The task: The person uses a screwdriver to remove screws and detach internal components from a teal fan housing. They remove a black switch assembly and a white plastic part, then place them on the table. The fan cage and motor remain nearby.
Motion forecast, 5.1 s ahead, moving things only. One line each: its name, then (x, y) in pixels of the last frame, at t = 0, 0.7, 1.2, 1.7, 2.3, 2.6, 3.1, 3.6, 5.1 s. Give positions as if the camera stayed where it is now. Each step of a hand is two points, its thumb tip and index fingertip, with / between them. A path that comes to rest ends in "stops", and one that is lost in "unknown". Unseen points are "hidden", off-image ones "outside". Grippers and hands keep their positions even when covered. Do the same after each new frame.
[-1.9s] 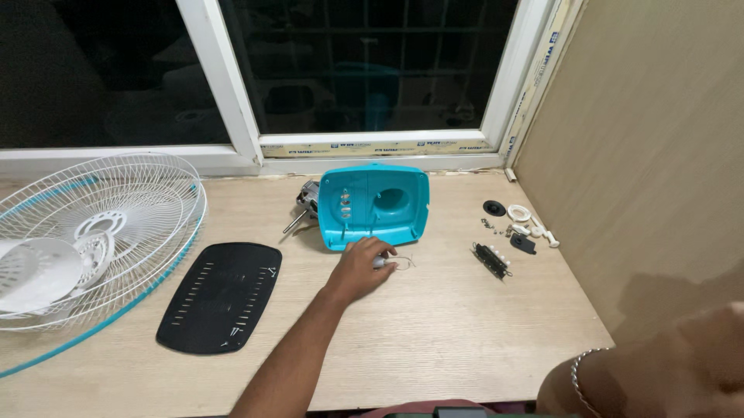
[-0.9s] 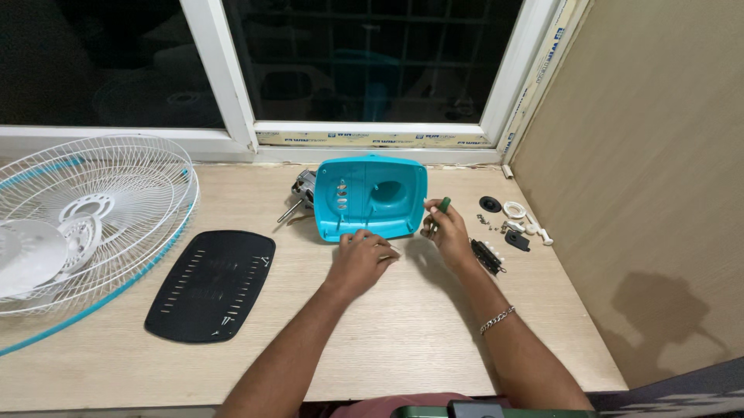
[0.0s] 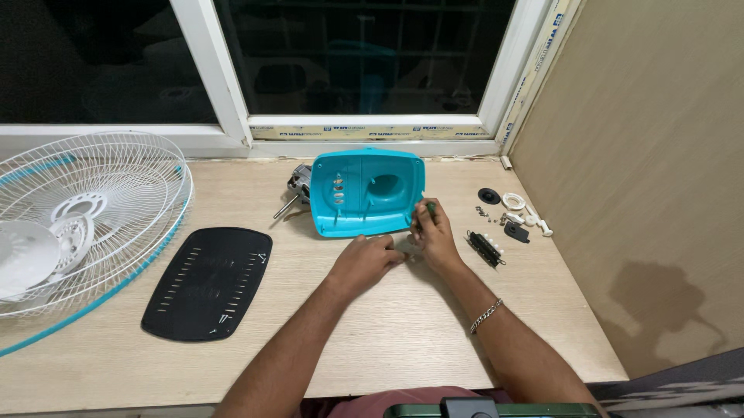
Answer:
green-handled screwdriver: (428, 216) (412, 226) (407, 227) (404, 229) (424, 227) (416, 227) (409, 232) (407, 232) (442, 234)
white cylindrical capacitor with wires: (403, 247) (397, 248) (395, 249) (395, 249) (394, 248) (393, 248) (395, 242) (397, 244) (388, 262)
left hand: (400, 264)/(403, 262) (393, 262)/(398, 263) (392, 264)/(395, 265) (389, 265)/(390, 268) (391, 258)/(393, 255) (388, 258)/(395, 255) (387, 261)/(397, 256) (387, 261)/(398, 255) (375, 226)/(366, 215)
right hand: (424, 205)/(418, 210) (422, 204)/(412, 219) (419, 207)/(410, 225) (410, 213)/(403, 228) (435, 204)/(425, 221) (433, 207)/(424, 221) (425, 204)/(416, 222) (419, 207)/(411, 225) (389, 227)/(383, 222)

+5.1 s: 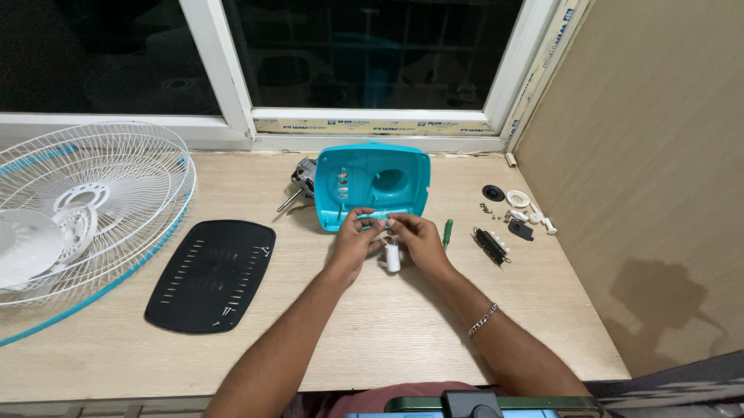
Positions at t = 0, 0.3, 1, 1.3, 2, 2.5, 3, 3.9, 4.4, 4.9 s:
white cylindrical capacitor with wires: (393, 258) (412, 249) (421, 261) (426, 267) (427, 260) (428, 255) hidden hidden hidden (415, 259)
left hand: (381, 222)/(372, 210) (392, 231)/(386, 225) (387, 225)/(391, 228) (390, 233)/(387, 229) (390, 227)/(395, 236) (389, 231)/(391, 225) (387, 222)/(394, 229) (376, 214)/(380, 225) (380, 217)/(384, 232) (380, 219)/(380, 223)
right hand: (395, 223)/(389, 218) (402, 217)/(400, 215) (398, 231)/(401, 226) (398, 231)/(396, 231) (400, 231)/(400, 227) (403, 227)/(403, 228) (403, 229)/(397, 225) (395, 223)/(396, 219) (391, 229)/(389, 224) (390, 226)/(388, 228)

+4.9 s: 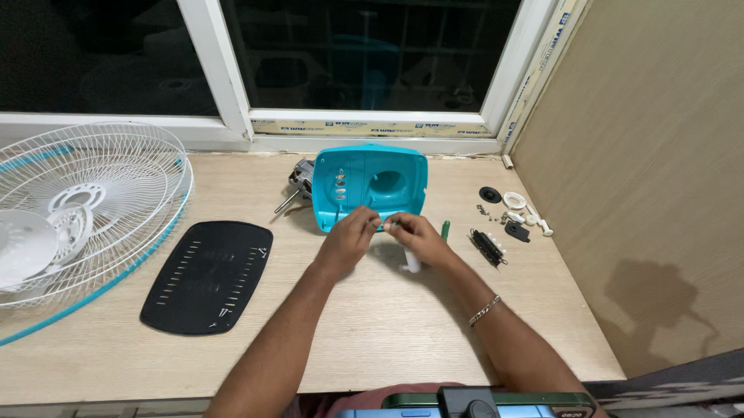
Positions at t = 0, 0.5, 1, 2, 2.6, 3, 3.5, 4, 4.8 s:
white cylindrical capacitor with wires: (412, 260) (413, 262) (414, 264) (401, 240) (392, 244) (394, 243) (401, 240) (403, 243) (408, 250)
right hand: (387, 227)/(385, 229) (391, 228)/(387, 223) (389, 227)/(386, 233) (413, 204)/(412, 200) (387, 231)/(387, 215) (386, 227)/(389, 219) stops

